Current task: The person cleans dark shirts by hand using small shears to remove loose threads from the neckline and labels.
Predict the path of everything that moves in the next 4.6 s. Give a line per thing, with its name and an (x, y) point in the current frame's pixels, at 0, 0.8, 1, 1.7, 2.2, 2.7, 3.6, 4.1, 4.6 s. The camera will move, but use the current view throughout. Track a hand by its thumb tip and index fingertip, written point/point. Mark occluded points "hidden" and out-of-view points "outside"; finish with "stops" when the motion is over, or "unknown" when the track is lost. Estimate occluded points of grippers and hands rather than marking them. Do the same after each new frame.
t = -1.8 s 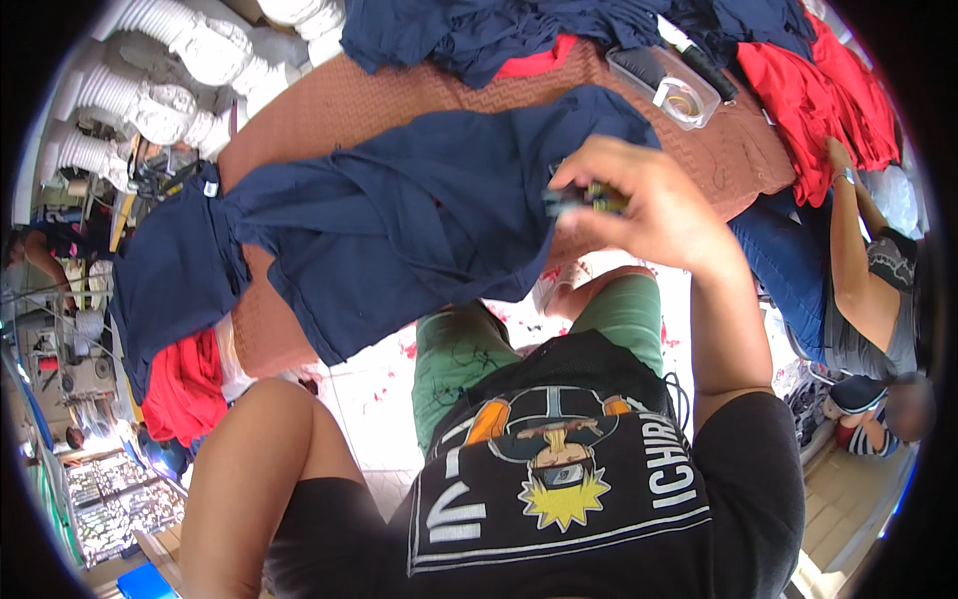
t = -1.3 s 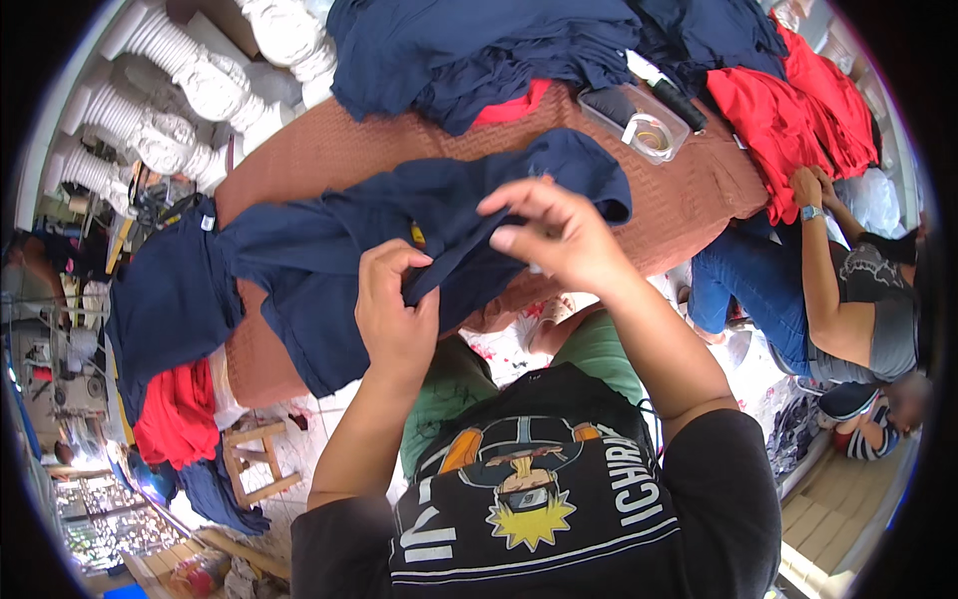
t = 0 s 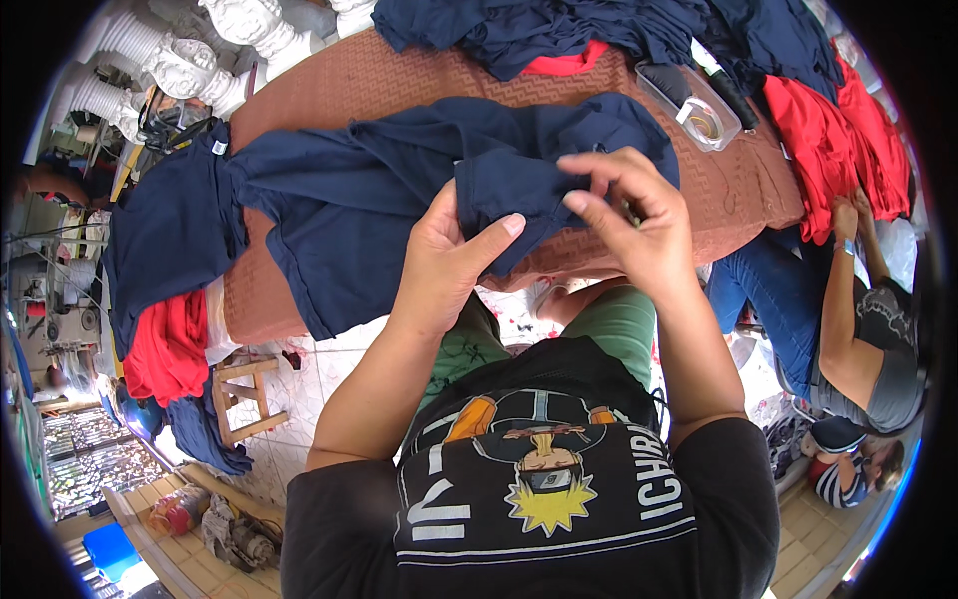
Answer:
small thread shears with white ribbon: (626, 207) (625, 212) (632, 207) (610, 215) (587, 228) (631, 198) (589, 234) (624, 248) (595, 254)
left hand: (519, 216)/(506, 171) (530, 226)/(515, 181) (519, 213)/(495, 173) (534, 221)/(533, 210) (538, 214)/(539, 209) (476, 265)/(472, 271) (496, 234)/(500, 208) (517, 249)/(511, 203) (522, 247)/(519, 212)
right hand: (568, 203)/(562, 167) (564, 212)/(565, 202) (571, 201)/(573, 195) (573, 226)/(580, 200) (580, 239)/(577, 214) (614, 217)/(611, 187) (552, 245)/(545, 218) (558, 248)/(555, 232) (545, 249)/(553, 242)

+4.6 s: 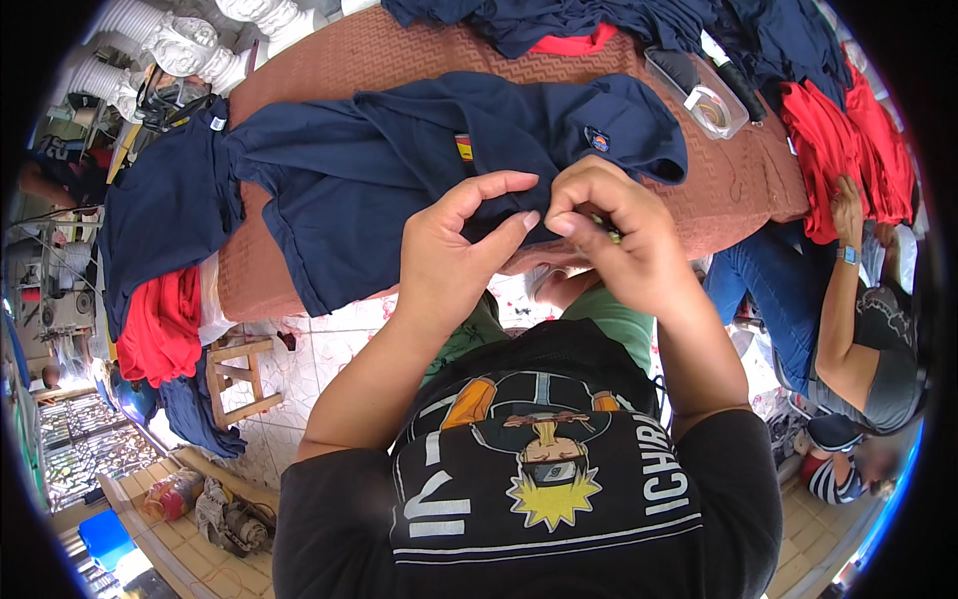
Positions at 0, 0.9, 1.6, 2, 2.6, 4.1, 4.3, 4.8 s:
navy blue T-shirt with logo: (442, 157) (442, 153) (439, 154) (441, 154) (441, 155) (432, 172) (390, 171) (409, 167)
small thread shears with white ribbon: (605, 228) (588, 208) (581, 206) (582, 208) (579, 209) hidden hidden hidden
left hand: (528, 220)/(525, 184) (510, 211)/(510, 170) (506, 210)/(509, 170) (505, 208)/(507, 173) (503, 215)/(504, 174) (553, 268)/(555, 250) (494, 237)/(487, 200) (372, 101)/(346, 87)
right hand: (553, 221)/(562, 213) (572, 223)/(563, 192) (565, 221)/(555, 190) (567, 223)/(558, 192) (564, 226)/(552, 192) (713, 549)/(675, 536) (751, 543)/(728, 539) (551, 63)/(529, 43)

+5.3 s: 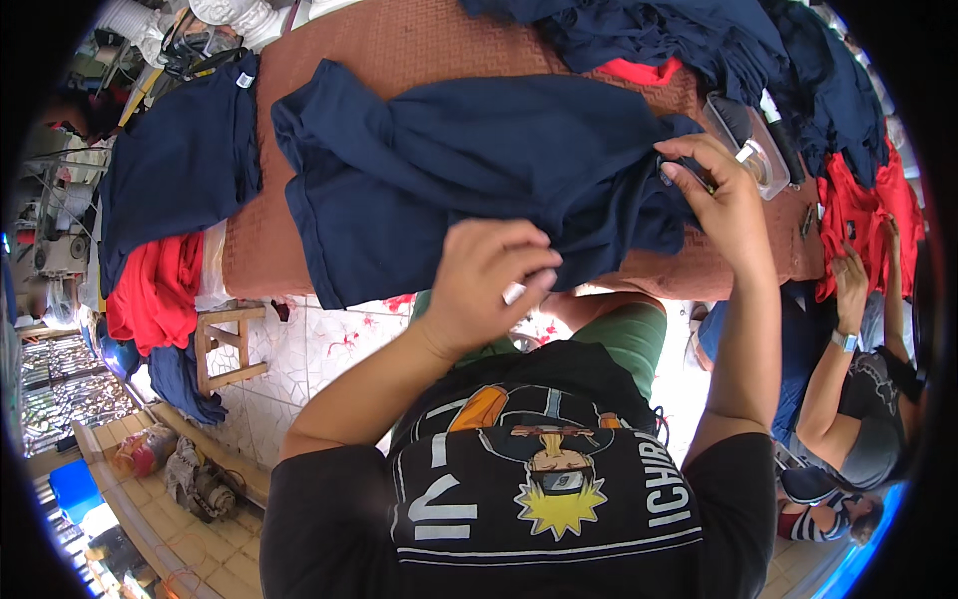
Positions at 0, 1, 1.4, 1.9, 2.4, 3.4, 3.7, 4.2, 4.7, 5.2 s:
navy blue T-shirt with logo: (479, 172) (509, 169) (494, 163) (485, 168) (472, 166) (493, 161) (493, 161) (496, 176) stops
small thread shears with white ribbon: (692, 172) (603, 244) (590, 222) (585, 230) (585, 240) (620, 206) (623, 246) (616, 229) (619, 243) (617, 229)
left hand: (539, 270)/(542, 250) (521, 182)/(519, 188) (540, 196)/(541, 197) (548, 229)/(549, 221) (542, 216)/(546, 216) (457, 317)/(452, 320) (503, 249)/(518, 211) (548, 225)/(551, 211) (545, 248)/(558, 213) (549, 228)/(551, 220)
right hand: (665, 170)/(660, 148) (570, 246)/(577, 227) (553, 222)/(558, 215) (569, 230)/(577, 208) (575, 247)/(580, 232) (602, 218)/(607, 193) (581, 252)/(592, 223) (572, 235)/(574, 231) (579, 247)/(580, 243) (575, 229)/(578, 209)

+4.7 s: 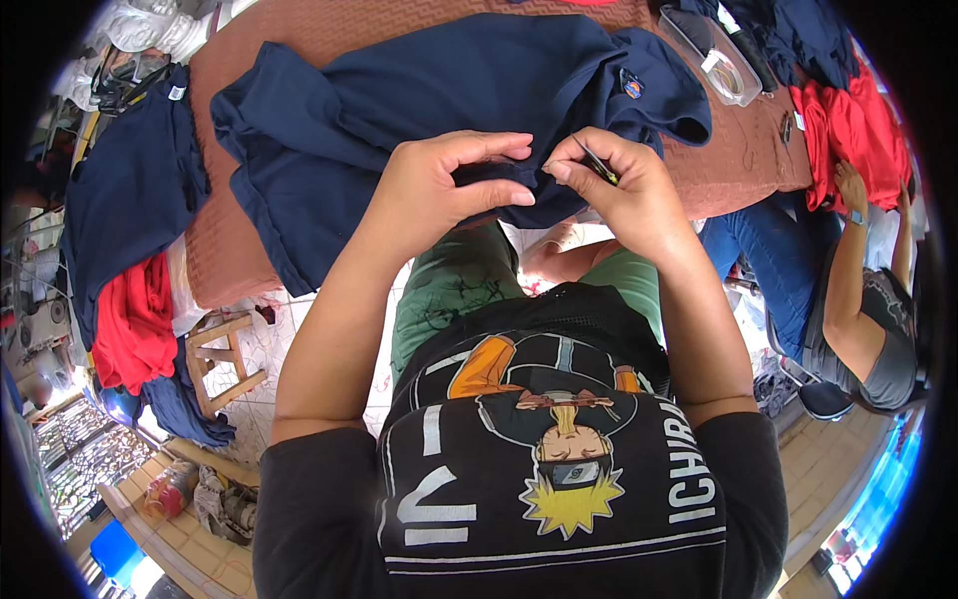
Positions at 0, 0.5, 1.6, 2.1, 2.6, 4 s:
navy blue T-shirt with logo: (449, 112) (452, 113) (444, 116) (441, 119) (434, 110) (427, 126)
small thread shears with white ribbon: (596, 162) (590, 145) (595, 166) (564, 175) (602, 159) (557, 178)
left hand: (515, 179)/(523, 141) (515, 157)/(516, 150) (520, 159)/(516, 162) (520, 165)/(513, 162) (494, 222)/(495, 183) (494, 182)/(488, 171)
right hand: (552, 172)/(553, 169) (543, 152)/(543, 131) (575, 185)/(577, 157) (551, 188)/(560, 166) (587, 177)/(587, 146) (556, 190)/(551, 163)

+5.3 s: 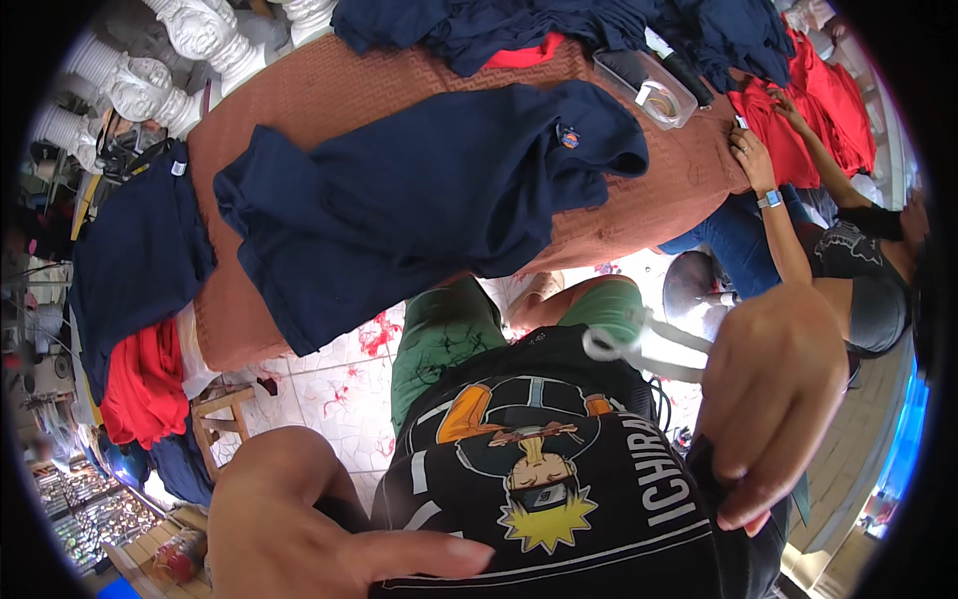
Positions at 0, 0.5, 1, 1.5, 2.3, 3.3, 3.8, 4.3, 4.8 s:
navy blue T-shirt with logo: (419, 195) (419, 195) (419, 196) (393, 200) (406, 209) stops
small thread shears with white ribbon: hidden (678, 177) (560, 163) (549, 159) (506, 231) (465, 249) (453, 264) (452, 268) (458, 263)
left hand: outside (466, 566)/(523, 517) (397, 172)/(385, 149) (369, 315)/(359, 280) (409, 350)/(392, 337) (425, 289)/(426, 276) stops
right hand: (751, 521)/(721, 520) (664, 209)/(626, 174) (547, 172)/(545, 161) (523, 171)/(522, 155) (491, 242)/(486, 231) (466, 257)/(452, 238) (466, 268)/(450, 252) (460, 275)/(451, 258) (467, 270)/(455, 254)

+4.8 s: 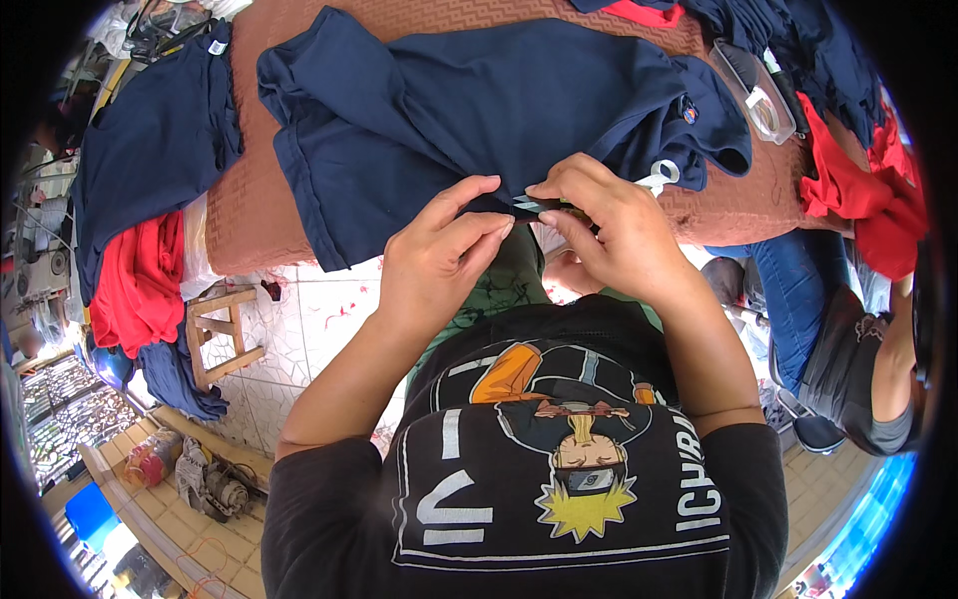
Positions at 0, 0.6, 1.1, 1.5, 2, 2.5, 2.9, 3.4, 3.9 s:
navy blue T-shirt with logo: (486, 126) (487, 123) (488, 116) (491, 124) (491, 124) (484, 63) (497, 83) outside outside
small thread shears with white ribbon: (545, 205) (566, 179) (556, 181) (642, 144) (792, 174) (779, 177) (729, 152) hidden hidden
left hand: (503, 227)/(502, 215) (501, 218)/(505, 207) (508, 162)/(508, 158) (451, 420)/(473, 376) (570, 470)/(607, 432) unknown
right hand: (553, 216)/(545, 194) (557, 192)/(552, 172) (552, 194)/(551, 172) (623, 155)/(627, 122) (776, 172)/(787, 150) (766, 173)/(775, 153) (689, 145)/(717, 103) unknown

